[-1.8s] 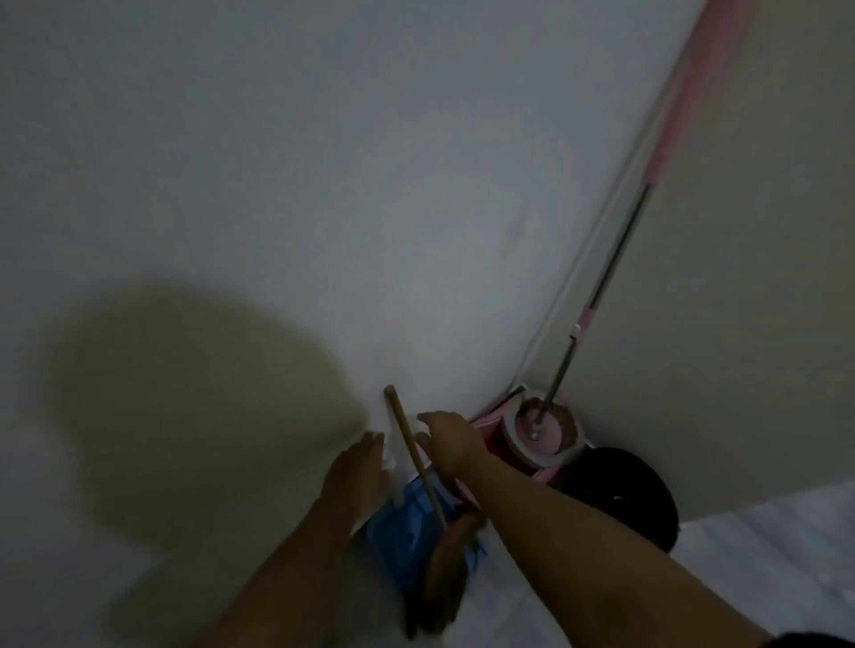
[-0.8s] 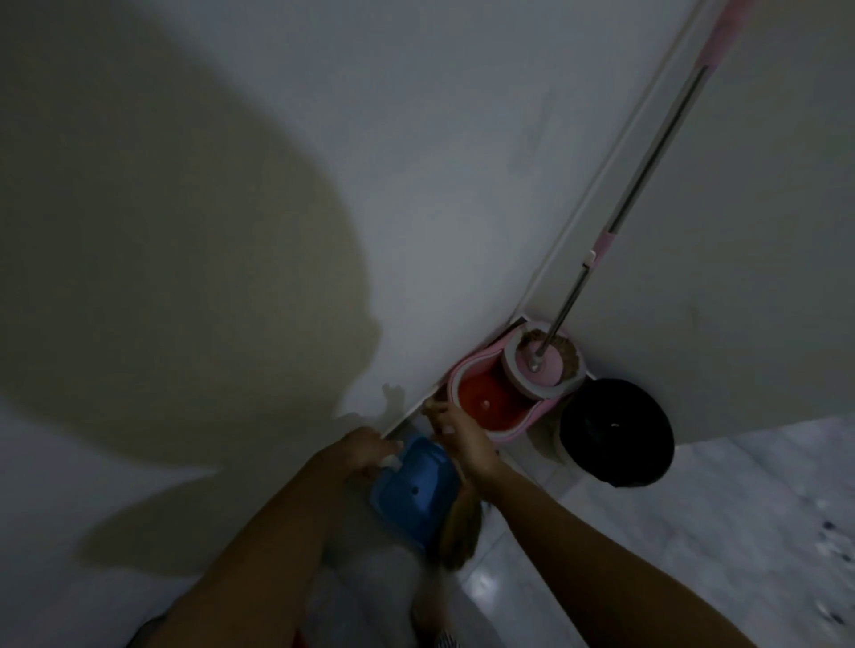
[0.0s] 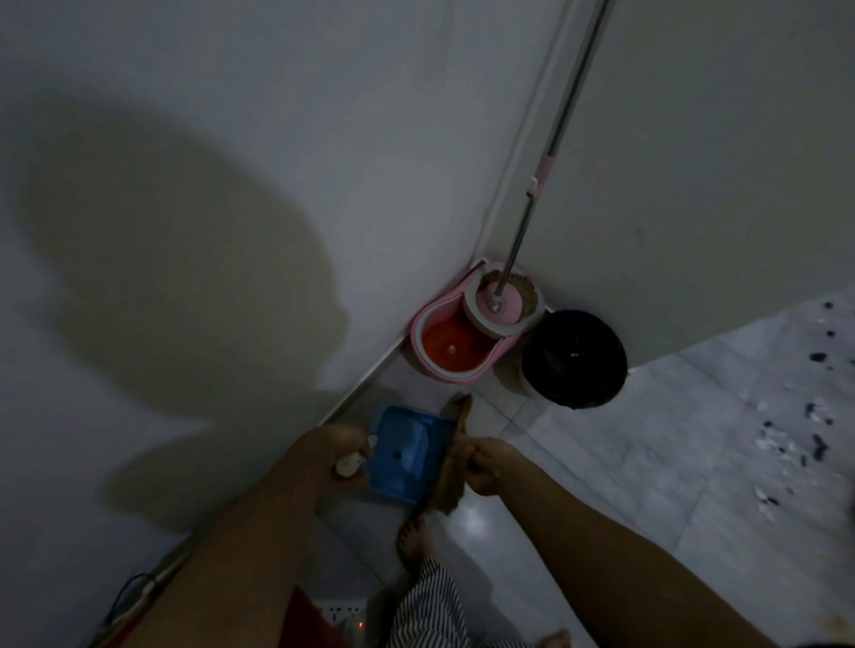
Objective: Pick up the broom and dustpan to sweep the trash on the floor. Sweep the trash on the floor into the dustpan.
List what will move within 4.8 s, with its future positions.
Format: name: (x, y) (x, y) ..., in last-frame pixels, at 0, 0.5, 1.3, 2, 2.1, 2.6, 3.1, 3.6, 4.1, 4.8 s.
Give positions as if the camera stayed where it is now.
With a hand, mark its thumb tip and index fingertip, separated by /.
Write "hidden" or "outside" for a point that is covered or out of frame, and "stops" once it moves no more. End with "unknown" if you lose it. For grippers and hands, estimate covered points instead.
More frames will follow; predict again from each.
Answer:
straw broom with wooden handle: (457, 454) (598, 530) outside outside outside outside outside outside outside outside
blue dustpan with white handle: (403, 454) (498, 507) outside outside outside outside outside outside outside outside
left hand: (363, 454)/(351, 452) (481, 523)/(471, 526) outside outside outside outside outside outside (844, 423)/outside (842, 415)/(854, 426)
right hand: (459, 442)/(459, 446) (661, 574)/(668, 585) outside outside outside outside outside outside outside outside

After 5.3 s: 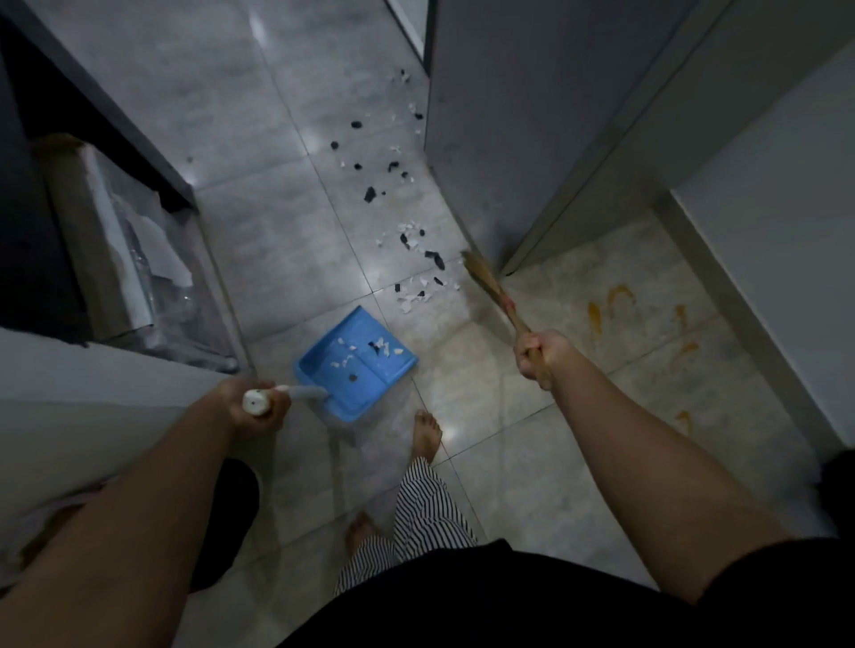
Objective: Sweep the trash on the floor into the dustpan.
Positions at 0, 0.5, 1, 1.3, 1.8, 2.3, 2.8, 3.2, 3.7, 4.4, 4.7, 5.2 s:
straw broom with wooden handle: (512, 313) (475, 258) (485, 260) (457, 285) (417, 290) (425, 241) (448, 171) (386, 175) (425, 174) (365, 170) (389, 143) (405, 75)
blue dustpan with white handle: (355, 365) (378, 296) (377, 286) (354, 300) (337, 296) (314, 282) (318, 216) (326, 193) (302, 200) (284, 203) (282, 175) (296, 121)
black and white paper scraps: (407, 236) (407, 236) (407, 236) (372, 330) (354, 342) (346, 329) (336, 294) (343, 284) (327, 284) (317, 284) (323, 261) (322, 232)
left hand: (279, 378)/(290, 390) (311, 307)/(321, 322) (314, 303)/(325, 314) (293, 309)/(301, 323) (274, 309)/(283, 319) (255, 298)/(262, 303) (251, 230)/(259, 235) (261, 198)/(272, 206) (229, 215)/(241, 221) (211, 228)/(224, 230) (211, 205)/(224, 203) (232, 138)/(243, 138)
right hand: (527, 327)/(525, 327) (499, 294)/(498, 287) (521, 298)/(521, 294) (479, 320)/(480, 315) (477, 320)/(469, 322) (479, 281)/(475, 274) (470, 194)/(468, 184) (429, 200)/(425, 190) (457, 206)/(453, 192) (419, 207)/(414, 198) (422, 177)/(417, 165) (421, 101)/(415, 83)

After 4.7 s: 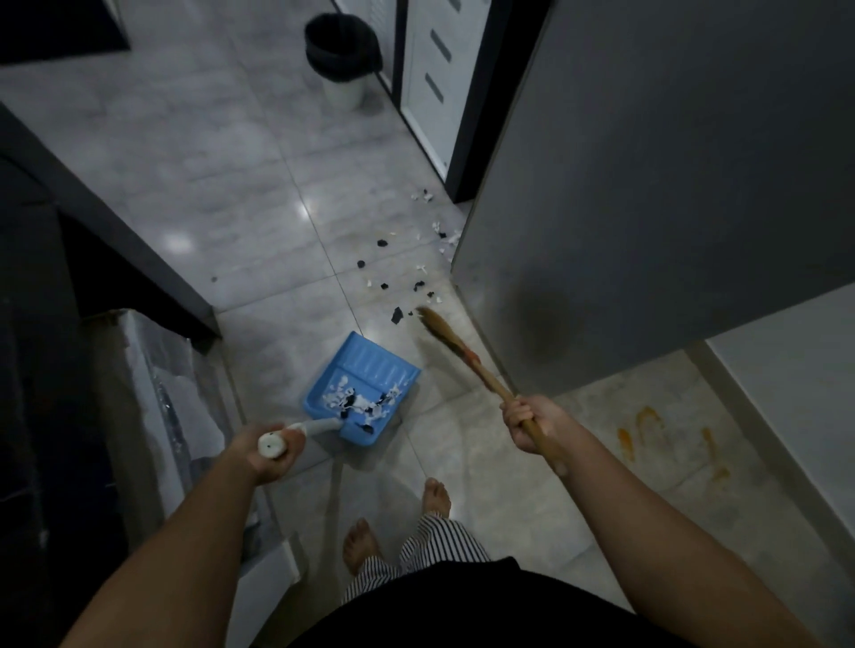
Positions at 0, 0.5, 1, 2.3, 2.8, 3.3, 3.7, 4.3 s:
straw broom with wooden handle: (480, 369) (479, 275) (435, 261) (426, 259) (391, 261) (379, 230) (342, 253) (413, 171)
blue dustpan with white handle: (361, 390) (367, 316) (369, 286) (324, 275) (319, 277) (291, 269) (279, 262) (322, 182)
black and white paper scraps: (357, 401) (364, 326) (365, 293) (318, 284) (314, 285) (286, 275) (274, 271) (316, 193)
left hand: (286, 430)/(301, 431) (303, 339)/(316, 343) (313, 299)/(325, 307) (282, 289)/(290, 291) (267, 291)/(274, 294) (227, 286)/(238, 289) (229, 274)/(236, 275) (276, 185)/(283, 196)
right hand: (513, 402)/(516, 403) (493, 298)/(492, 289) (467, 288)/(465, 282) (436, 286)/(434, 279) (437, 295)/(432, 290) (395, 261)/(389, 254) (399, 285)/(397, 276) (421, 194)/(421, 181)

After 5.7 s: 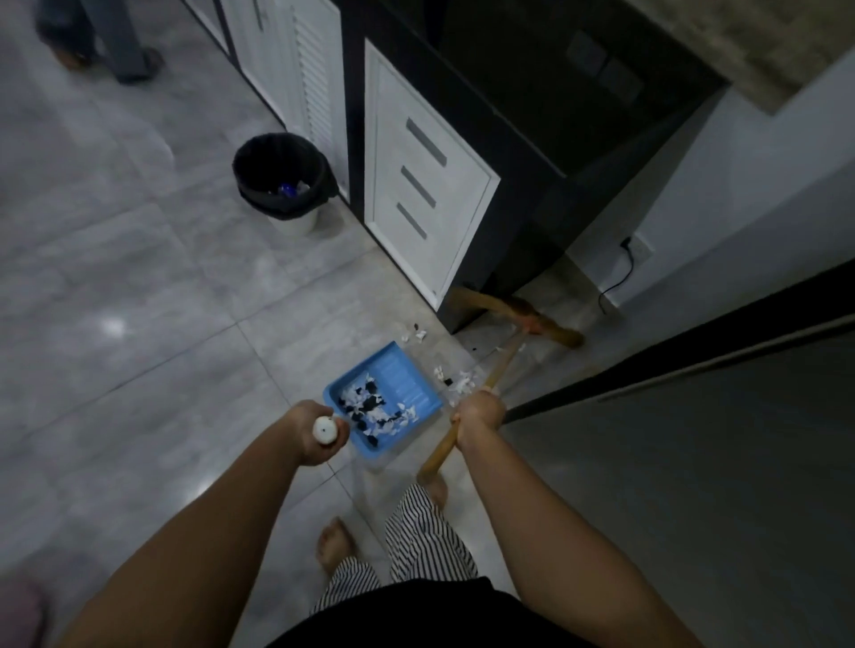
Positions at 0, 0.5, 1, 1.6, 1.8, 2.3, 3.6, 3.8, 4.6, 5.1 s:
straw broom with wooden handle: hidden hidden (521, 309) (448, 381) (415, 393) (431, 393) (399, 363) (432, 351) (422, 401) (371, 425)
blue dustpan with white handle: hidden hidden (406, 333) (348, 392) (326, 415) (323, 430) (280, 435) (295, 434) (315, 427) (326, 450)
black and white paper scraps: hidden hidden (400, 341) (339, 400) (316, 422) (313, 440) (273, 444) (286, 443) (308, 435) (318, 453)

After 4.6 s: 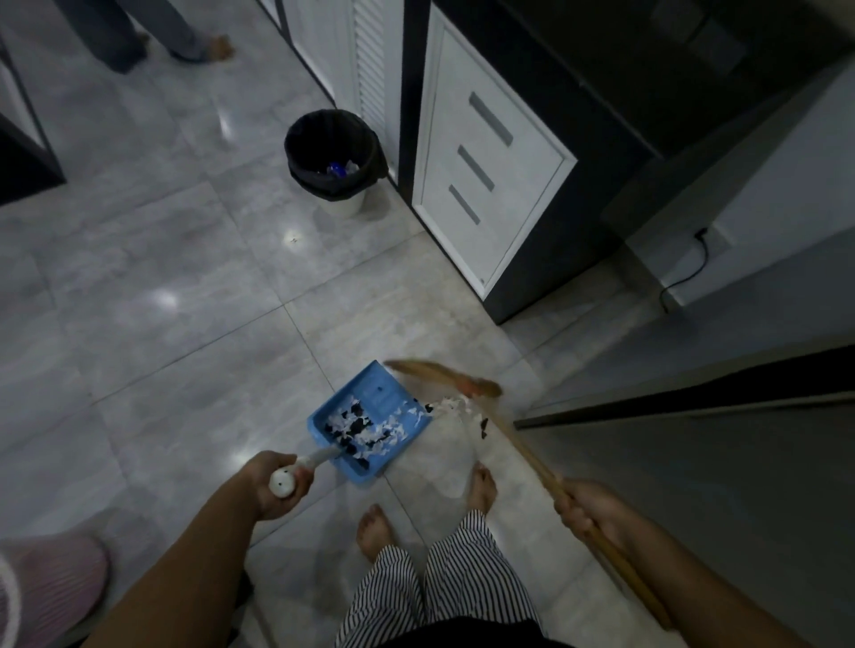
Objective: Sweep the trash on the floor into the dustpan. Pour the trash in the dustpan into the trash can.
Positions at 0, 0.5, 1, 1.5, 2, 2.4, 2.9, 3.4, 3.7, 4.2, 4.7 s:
straw broom with wooden handle: (480, 401) (427, 424) (509, 420) (412, 481) (453, 494) (420, 636) outside outside outside outside hidden
blue dustpan with white handle: (369, 422) (380, 446) (380, 450) (353, 484) (368, 573) outside outside outside outside outside hidden
black and white paper scraps: (362, 430) (371, 448) (373, 453) (347, 485) (361, 563) outside outside outside outside outside outside
left hand: (297, 460)/(311, 475) (301, 471)/(312, 488) (290, 488)/(305, 502) (267, 531)/(281, 544) outside outside outside outside outside outside unknown
right hand: (562, 485)/(554, 496) (475, 484)/(469, 493) (548, 488)/(545, 494) (494, 532)/(490, 546) (517, 516)/(524, 536) outside outside outside outside outside unknown

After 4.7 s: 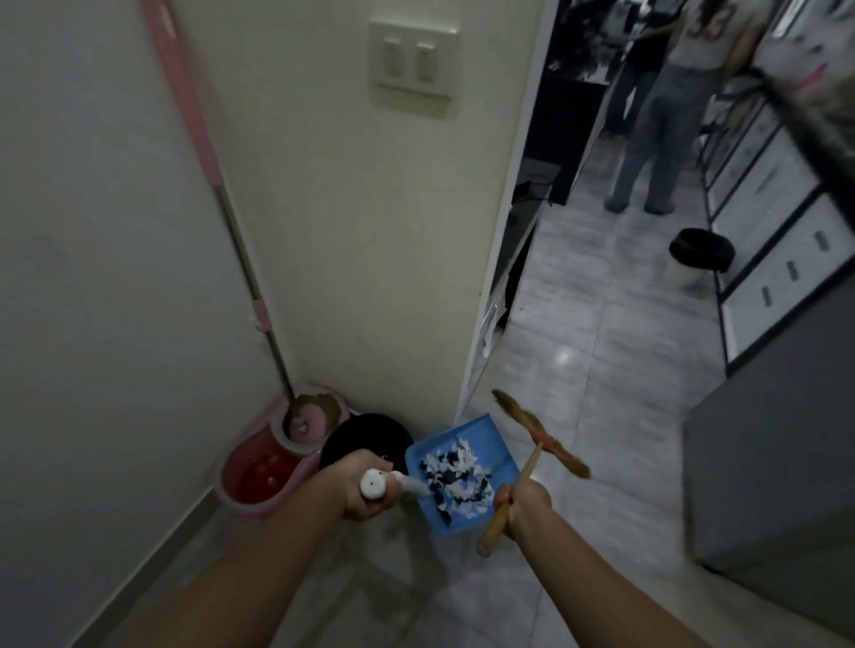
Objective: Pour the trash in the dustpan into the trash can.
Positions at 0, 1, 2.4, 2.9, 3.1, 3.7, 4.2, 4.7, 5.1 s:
straw broom with wooden handle: (536, 452) (527, 525) (417, 597) outside outside outside outside (30, 585) (40, 518)
blue dustpan with white handle: (462, 474) (382, 567) (302, 466) (302, 498) (290, 537) outside outside (25, 594) (50, 541)
black and white paper scraps: (457, 480) (370, 486) (356, 455) (365, 468) stops
left hand: (391, 470)/(398, 488) (271, 569)/(285, 588) (245, 517)/(244, 476) (230, 642)/(226, 579) (242, 631)/(246, 613) outside outside (31, 535)/(22, 540) (46, 487)/(55, 495)
right hand: (513, 489)/(518, 491) (488, 567)/(492, 567) (420, 633)/outside outside outside unknown

